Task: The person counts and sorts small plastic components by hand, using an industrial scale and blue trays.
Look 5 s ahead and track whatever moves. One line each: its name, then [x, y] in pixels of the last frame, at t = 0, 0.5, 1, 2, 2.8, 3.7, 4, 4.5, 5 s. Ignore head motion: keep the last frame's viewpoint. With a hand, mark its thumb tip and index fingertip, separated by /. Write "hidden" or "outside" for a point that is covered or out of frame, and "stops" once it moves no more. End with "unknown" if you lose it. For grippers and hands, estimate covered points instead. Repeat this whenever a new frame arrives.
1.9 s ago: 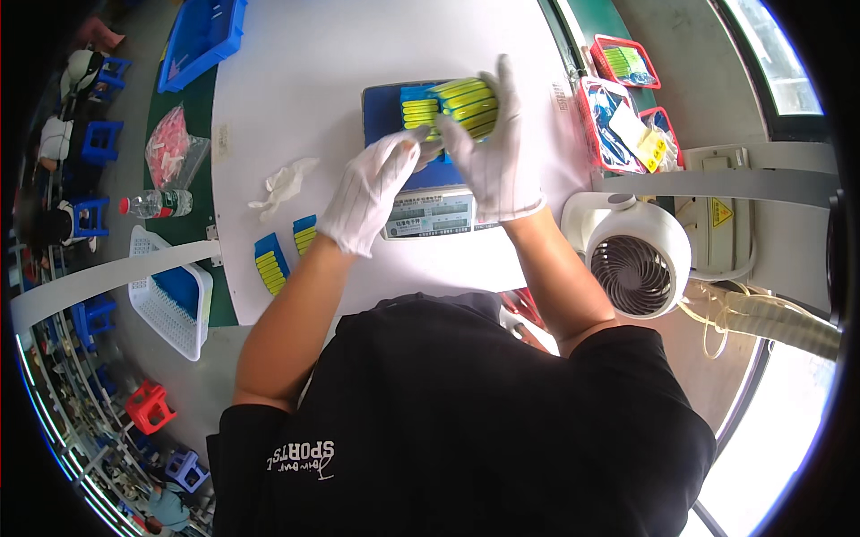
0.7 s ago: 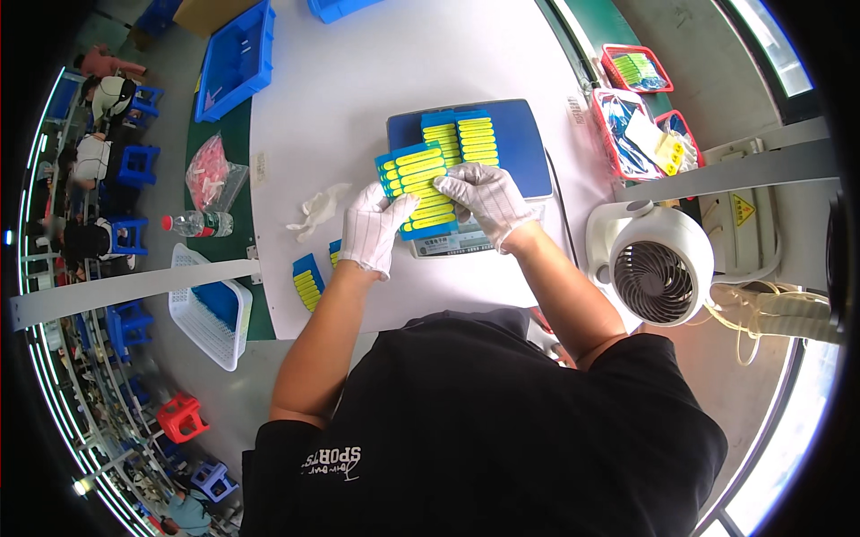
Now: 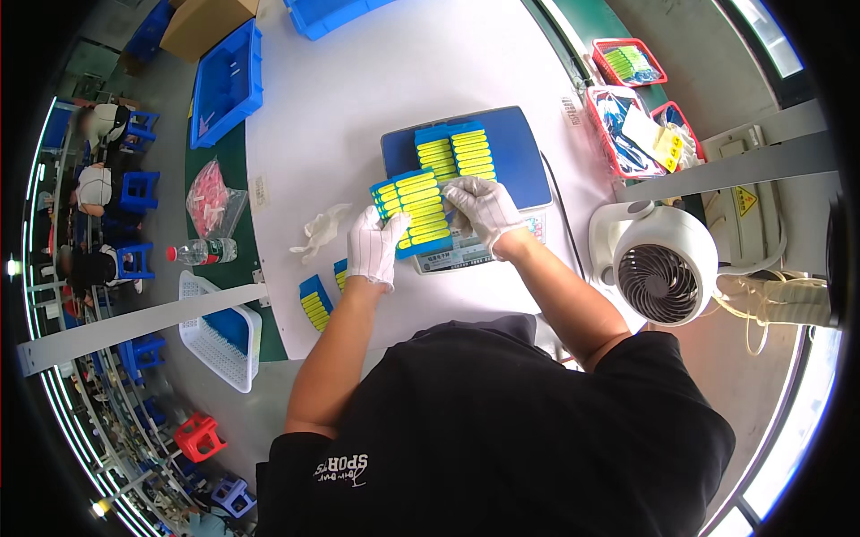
small bunch of blue cards with yellow strips: [413, 212] [410, 207] [408, 190] [394, 229] [372, 248] [358, 244] [372, 239] [356, 263] [337, 311]
left hand: [404, 214]/[401, 206] [402, 208]/[399, 200] [401, 194]/[394, 188] [393, 227]/[394, 219] [368, 244]/[368, 235] [355, 244]/[353, 231] [360, 246]/[359, 236] [350, 267]/[351, 259] [338, 313]/[332, 306]
right hand: [446, 190]/[441, 197] [441, 165]/[442, 159] [439, 140]/[443, 138] [406, 214]/[417, 218] [455, 164]/[456, 170] [468, 159]/[471, 165] [405, 214]/[411, 219] [376, 246]/[384, 248] [367, 306]/[380, 306]

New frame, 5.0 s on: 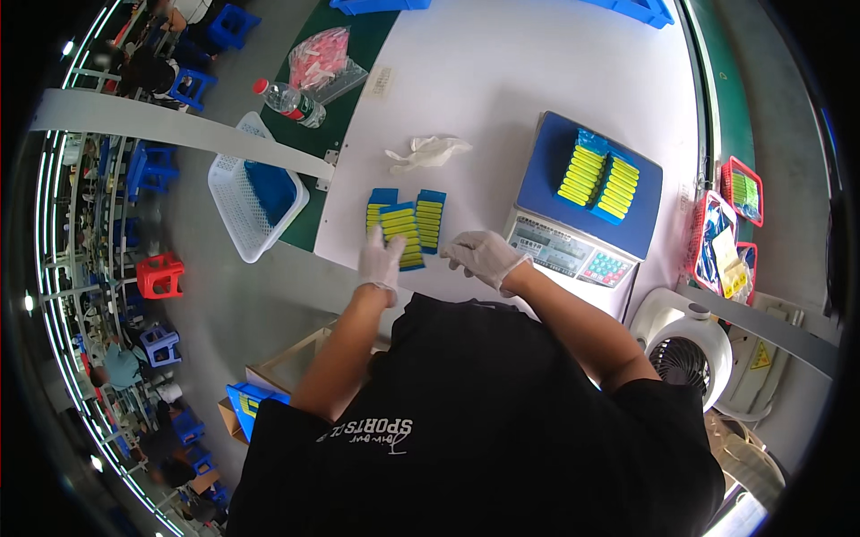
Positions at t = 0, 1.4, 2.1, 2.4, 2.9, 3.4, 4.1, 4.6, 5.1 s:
stack of blue cards with yellow strips: [582, 173] [582, 173] [582, 173] [582, 173] [570, 162] [580, 153] [587, 167] [612, 166] [575, 159]
stack of blue cards with yellow strips: [618, 187] [618, 187] [618, 187] [618, 187] [602, 181] [610, 174] [623, 187] [642, 184] [620, 185]
small bunch of blue cards with yellow strips: [400, 235] [425, 222] [430, 208] stops
left hand: [401, 238]/[396, 227] [423, 224]/[411, 205] [433, 223]/[405, 195] [501, 198]/[484, 161] [569, 173]/[550, 164] [580, 166]/[559, 163] [578, 168]/[560, 147] [612, 192]/[611, 178] [572, 163]/[567, 133]
right hand: [448, 249]/[453, 255] [492, 265]/[491, 269] [502, 293]/[493, 282] [621, 237]/[613, 231] [596, 186]/[611, 181] [605, 180]/[619, 177] [605, 191]/[653, 181] [593, 201]/[654, 177] [614, 212]/[652, 200]

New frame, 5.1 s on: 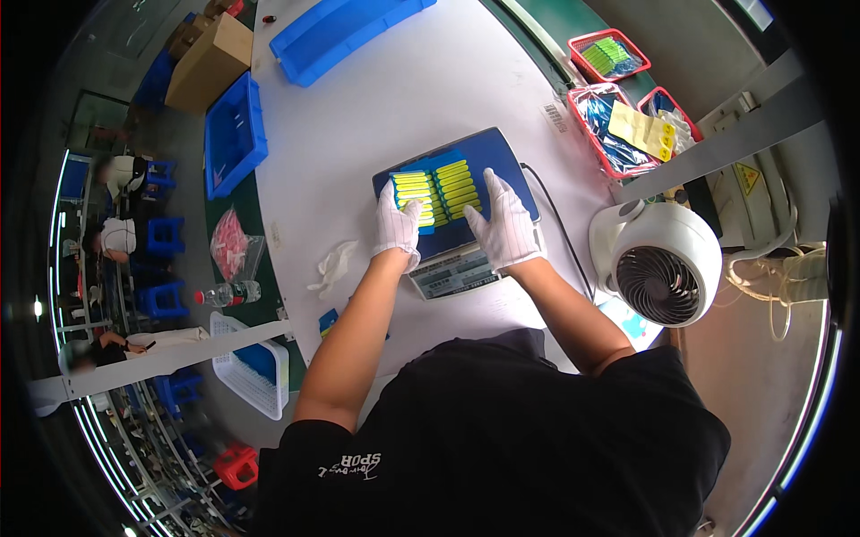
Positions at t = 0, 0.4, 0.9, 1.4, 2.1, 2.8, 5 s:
stack of blue cards with yellow strips: [413, 197] [413, 195] [418, 189] [421, 192] [422, 193] [418, 199] [442, 187]
left hand: [417, 200]/[399, 179] [414, 201]/[391, 189] [426, 201]/[399, 199] [414, 212]/[385, 206] [417, 211]/[410, 202] [406, 198]/[393, 189] [450, 186]/[441, 193]
right hand: [472, 210]/[494, 170] [462, 211]/[482, 171] [454, 213]/[478, 172] [445, 215]/[476, 165] [451, 200]/[479, 152] [460, 205]/[482, 164] [460, 183]/[462, 178]

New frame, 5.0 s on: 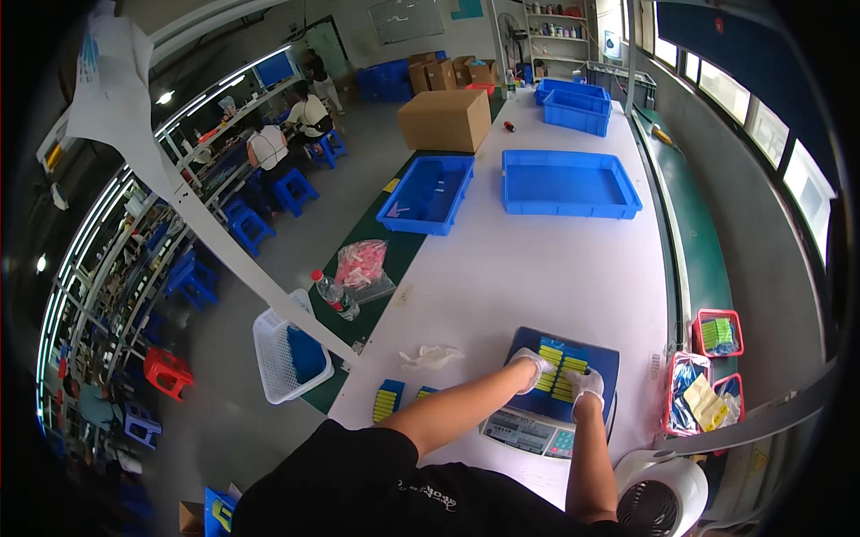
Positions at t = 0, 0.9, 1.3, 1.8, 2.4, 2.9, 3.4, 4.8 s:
stack of blue cards with yellow strips: [548, 365] [559, 355] [544, 365] [544, 361] [455, 402] [339, 467] outside outside
stack of blue cards with yellow strips: [571, 376] [573, 369] [567, 374] [574, 372] [525, 380] [335, 448] [246, 508] outside
left hand: [556, 368]/[544, 369] [562, 363]/[545, 363] [559, 362]/[552, 364] [556, 360]/[551, 361] [449, 407]/[463, 385] [327, 468]/[338, 444] outside outside
right hand: [565, 372]/[568, 369] [571, 363]/[573, 362] [563, 365]/[565, 365] [568, 363]/[568, 364] [547, 376]/[525, 362] [360, 426]/[338, 422] [256, 490]/[259, 489] outside

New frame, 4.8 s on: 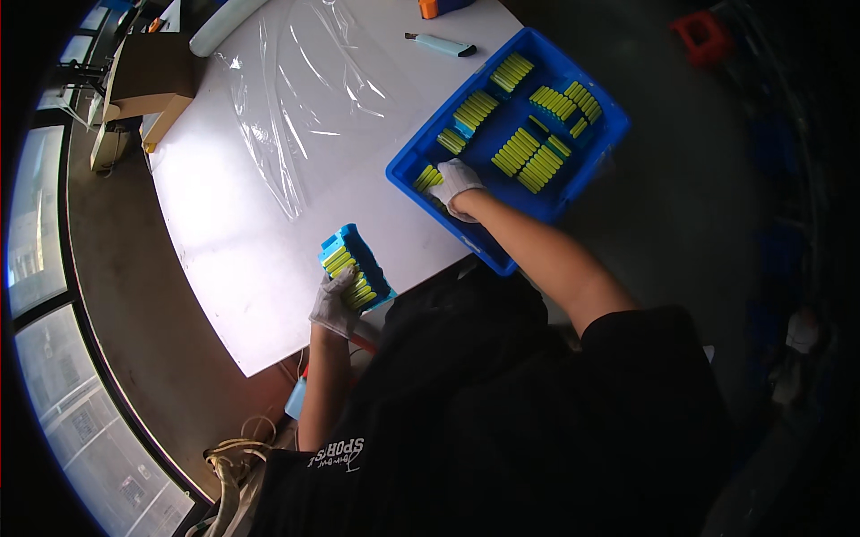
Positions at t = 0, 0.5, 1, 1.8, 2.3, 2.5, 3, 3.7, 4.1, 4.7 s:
stack of blue cards with yellow strips: [353, 270] [371, 247] [479, 201] [500, 228] [488, 223] [487, 225] [490, 225] stops
left hand: [351, 270]/[358, 257] [371, 245]/[374, 231] [493, 198]/[473, 173] [448, 195]/[458, 169] [455, 194]/[457, 171] [457, 194]/[457, 171] [417, 212]/[416, 190] [386, 180]/[392, 168] [539, 299]/[548, 291] [488, 475]/[494, 473]
right hand: [427, 190]/[439, 167] [446, 167]/[459, 149] [481, 188]/[470, 179] [486, 223]/[494, 210] [496, 230]/[498, 221] [495, 237]/[497, 226] [477, 231]/[489, 212] [510, 220]/[528, 212] [528, 379]/[544, 372] [458, 473]/[461, 464]

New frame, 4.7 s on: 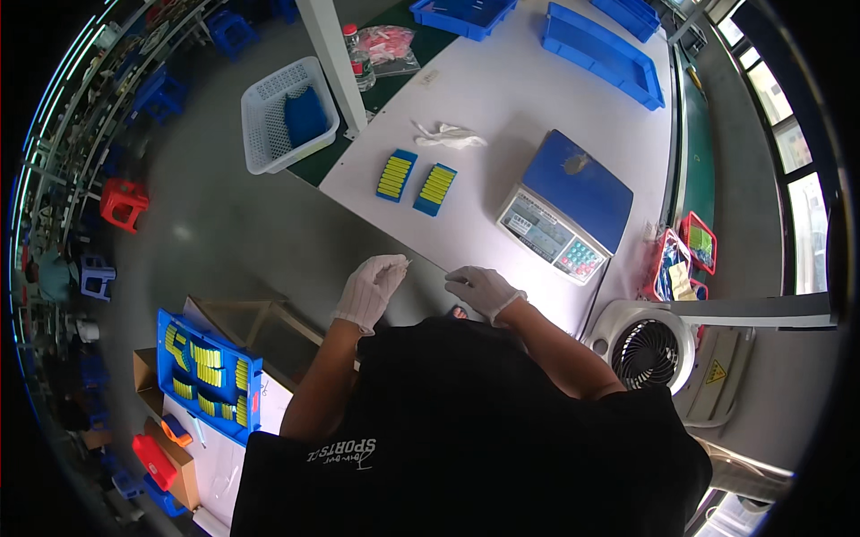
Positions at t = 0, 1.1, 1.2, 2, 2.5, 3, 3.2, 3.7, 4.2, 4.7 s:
thick stack of blue cards with yellow strips: [304, 110] [304, 110] [312, 113] [320, 117] [322, 117] [322, 112] [322, 108] [319, 115] [309, 110] [262, 108]
left hand: [405, 271]/[403, 263] [315, 112]/[306, 95] [320, 111]/[308, 99] [321, 126]/[309, 115] [314, 132]/[310, 117] [314, 130]/[314, 100] [313, 127]/[315, 97] [316, 127]/[315, 98] [307, 108]/[307, 96] [245, 108]/[269, 98]
right hand: [454, 288]/[454, 282] [315, 160]/[319, 136] [308, 157]/[310, 132] [303, 158]/[314, 132] [302, 154]/[311, 129] [304, 153]/[313, 129] [304, 152]/[312, 127] [306, 155]/[313, 133] [306, 153]/[314, 132] [307, 132]/[320, 126]

